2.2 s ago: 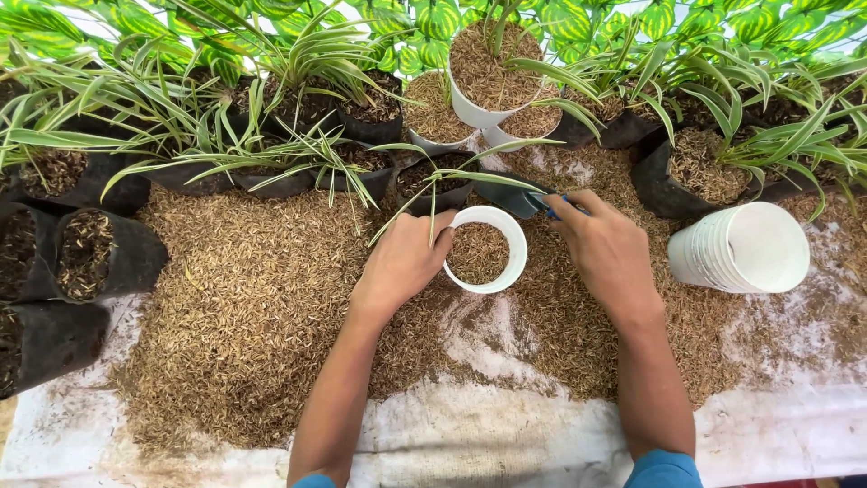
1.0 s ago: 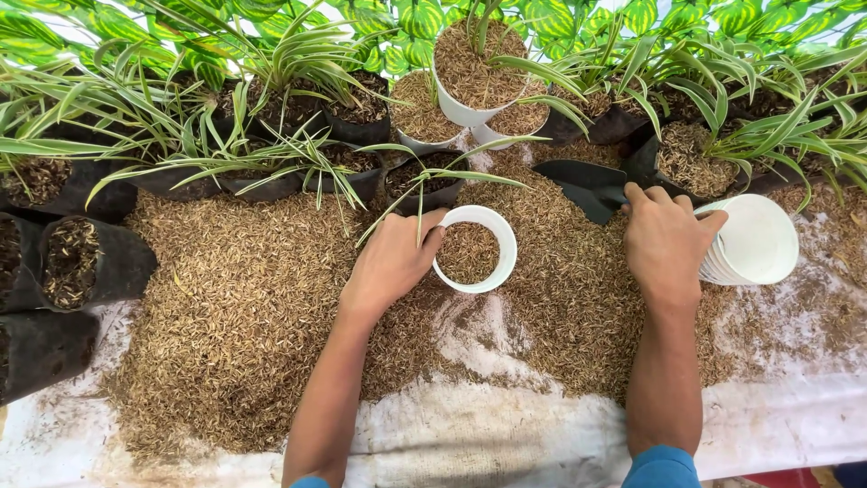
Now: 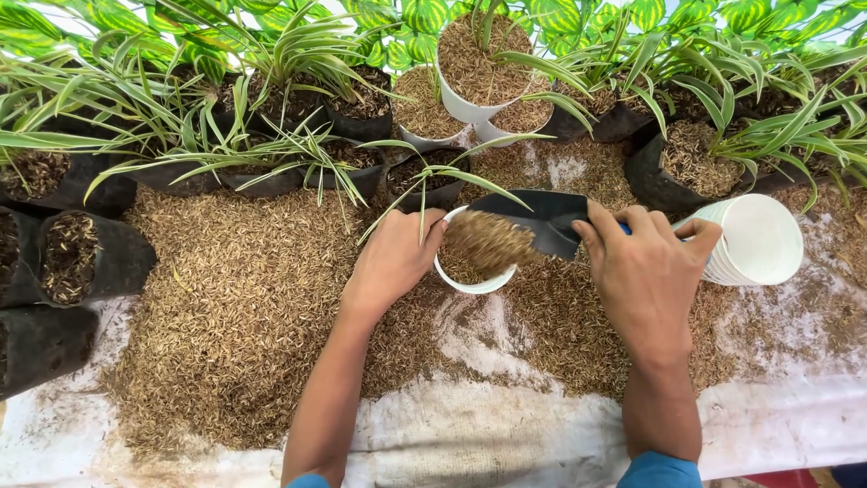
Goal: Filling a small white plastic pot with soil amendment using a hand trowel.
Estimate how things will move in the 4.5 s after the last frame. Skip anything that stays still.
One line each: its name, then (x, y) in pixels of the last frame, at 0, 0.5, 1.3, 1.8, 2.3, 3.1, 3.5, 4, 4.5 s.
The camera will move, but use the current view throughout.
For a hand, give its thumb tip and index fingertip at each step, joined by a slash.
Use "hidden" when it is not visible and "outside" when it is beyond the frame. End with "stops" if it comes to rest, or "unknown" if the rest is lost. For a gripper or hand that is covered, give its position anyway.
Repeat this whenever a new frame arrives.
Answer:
black hand trowel with blue handle: (569, 224) (639, 218) (590, 219) (601, 207) (578, 215) (544, 228) (524, 242) (517, 263) (543, 257)
left hand: (443, 222)/(438, 241) (443, 233)/(444, 223) (443, 224)/(443, 221) (445, 221)/(445, 219) (440, 232)/(451, 222) stops
right hand: (576, 219)/(589, 210) (663, 217)/(655, 227) (603, 218)/(605, 212) (603, 214)/(629, 204) (569, 210)/(562, 217) (541, 224)/(542, 229) (511, 240)/(515, 240) (512, 261)/(511, 257) (531, 258)/(528, 256)

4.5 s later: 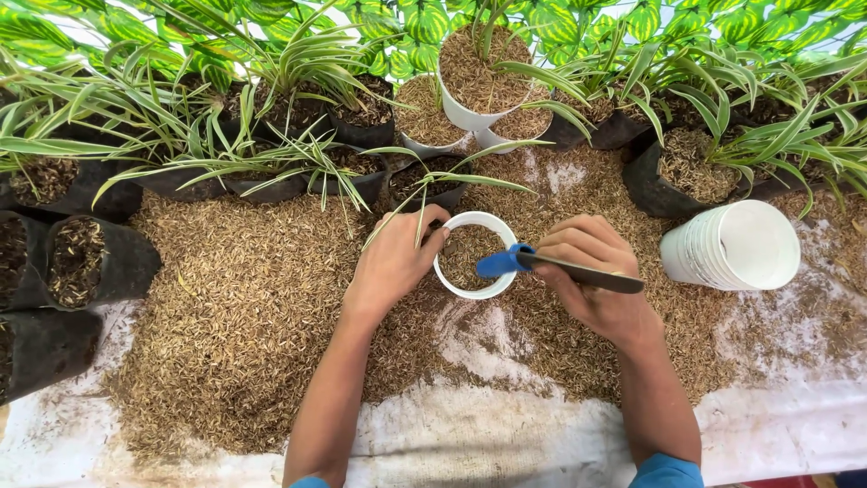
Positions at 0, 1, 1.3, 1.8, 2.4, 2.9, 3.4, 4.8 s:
black hand trowel with blue handle: (542, 263) (544, 248) (535, 253) (654, 214) (642, 222) (577, 209) (531, 199) (614, 204)
right hand: (530, 264)/(527, 262) (538, 247)/(536, 246) (520, 252)/(518, 249) (656, 236)/(675, 214) (648, 232)/(655, 220) (586, 234)/(587, 203) (559, 226)/(548, 200) (630, 217)/(625, 208)

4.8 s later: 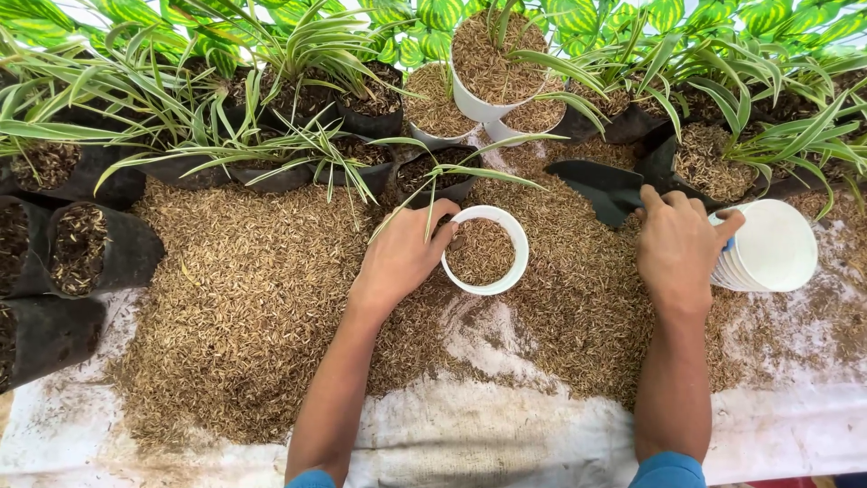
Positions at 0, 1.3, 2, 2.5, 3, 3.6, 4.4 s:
black hand trowel with blue handle: (627, 198) (599, 222) (658, 217) (588, 210) (595, 219) (616, 195) (568, 232)
left hand: (458, 225)/(461, 220) (452, 229)/(450, 239) (447, 233)/(451, 225) (441, 242)/(451, 227) (449, 226)/(452, 223) (452, 226)/(455, 220) (450, 231)/(459, 222)
right hand: (644, 212)/(638, 203) (605, 228)/(613, 209) (668, 211)/(674, 224) (593, 210)/(599, 205) (600, 220)/(609, 212) (623, 212)/(623, 199) (553, 231)/(556, 235)

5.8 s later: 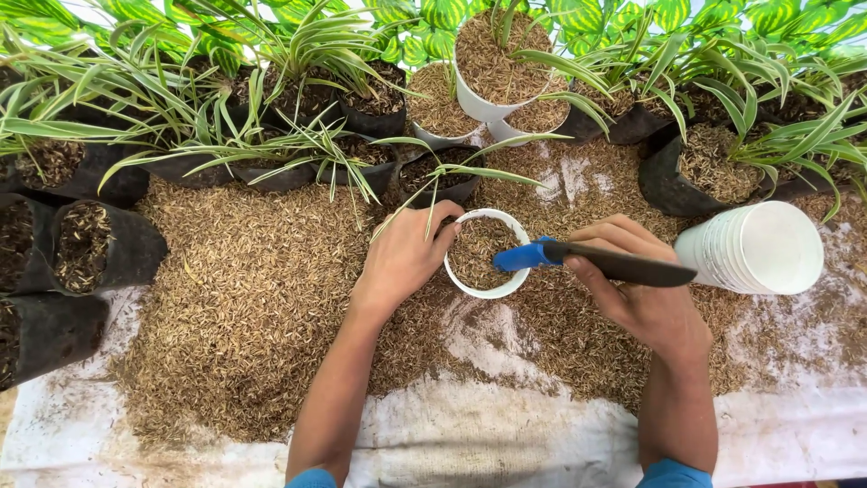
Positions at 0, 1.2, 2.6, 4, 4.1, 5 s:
black hand trowel with blue handle: (576, 258) (575, 233) (571, 240) (624, 211) (619, 209) (592, 195)
left hand: (453, 232)/(462, 222) (449, 254)/(461, 218) (446, 238)/(460, 207) (477, 300)/(474, 197) stops
right hand: (569, 258)/(564, 263) (568, 228)/(564, 237) (560, 236)/(558, 238) (623, 236)/(637, 220) (624, 235)/(636, 210) (611, 202)/(614, 192)

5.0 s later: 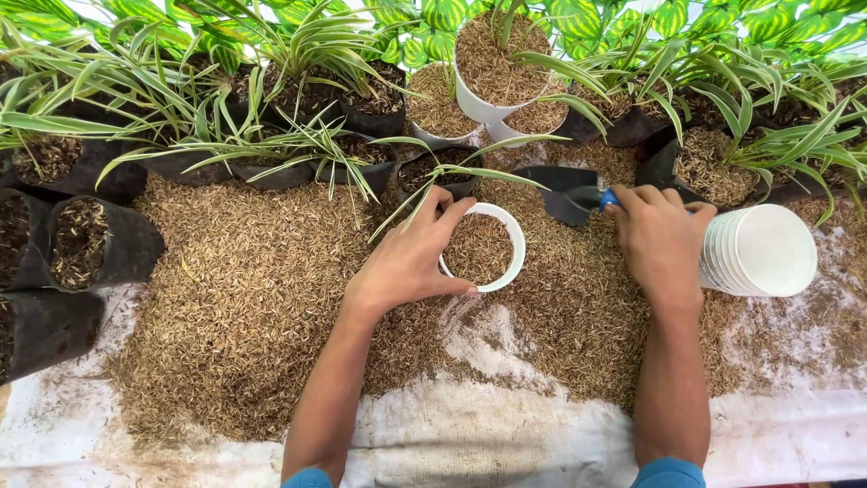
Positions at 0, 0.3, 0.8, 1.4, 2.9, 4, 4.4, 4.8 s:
black hand trowel with blue handle: (589, 197) (578, 201) (593, 218) (635, 222) (675, 242) (607, 238) (657, 229) (577, 224)
small white plastic pot: (481, 248) (481, 248) (482, 248) (478, 258) (477, 273) (478, 276) (477, 275) (484, 268)
left hand: (476, 297)/(471, 199) (473, 298)/(471, 197) (453, 224)/(466, 208) (443, 238)/(452, 197) (438, 249)/(453, 224) (454, 252)/(445, 234) (444, 244)/(445, 219) (440, 253)/(452, 238)
right hand: (608, 204)/(611, 194) (583, 208)/(599, 191) (603, 226)/(622, 209) (651, 224)/(657, 226) (686, 238)/(707, 245) (619, 244)/(636, 229) (665, 225)/(683, 221) (586, 224)/(592, 222)

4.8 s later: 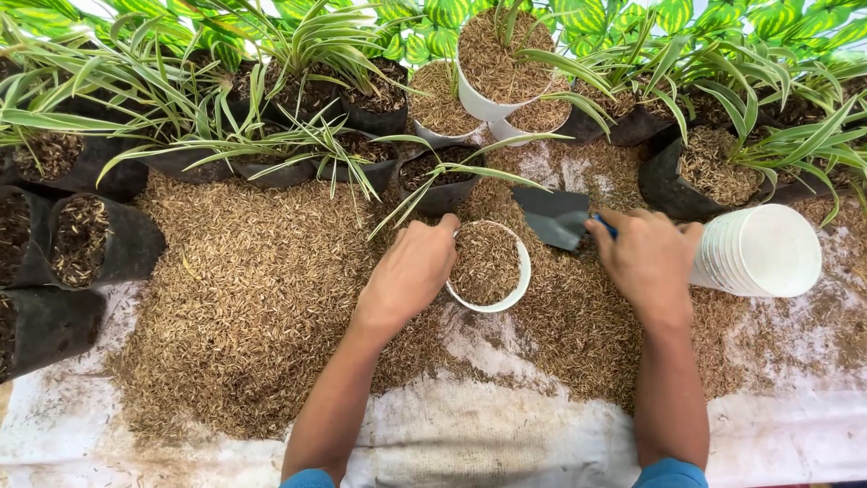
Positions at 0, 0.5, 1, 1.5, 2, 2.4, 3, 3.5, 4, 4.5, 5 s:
black hand trowel with blue handle: (580, 222) (623, 214) (659, 212) (578, 215) (625, 226) (638, 212) (571, 243) (538, 273) (522, 293) (556, 307) (579, 281)
left hand: (443, 251)/(455, 235) (441, 248)/(451, 233) (424, 259)/(436, 263) (443, 247)/(445, 229) (454, 231)/(452, 233) (455, 238)/(459, 231) (451, 237)/(459, 235) stops
right hand: (589, 222)/(595, 220) (636, 219)/(646, 211) (670, 214)/(688, 207) (593, 219)/(597, 210) (632, 230)/(650, 211) (609, 233)/(622, 201) (552, 242)/(547, 252) (522, 268)/(515, 271) (512, 285)/(505, 288) (538, 300)/(531, 306) (565, 276)/(553, 284)

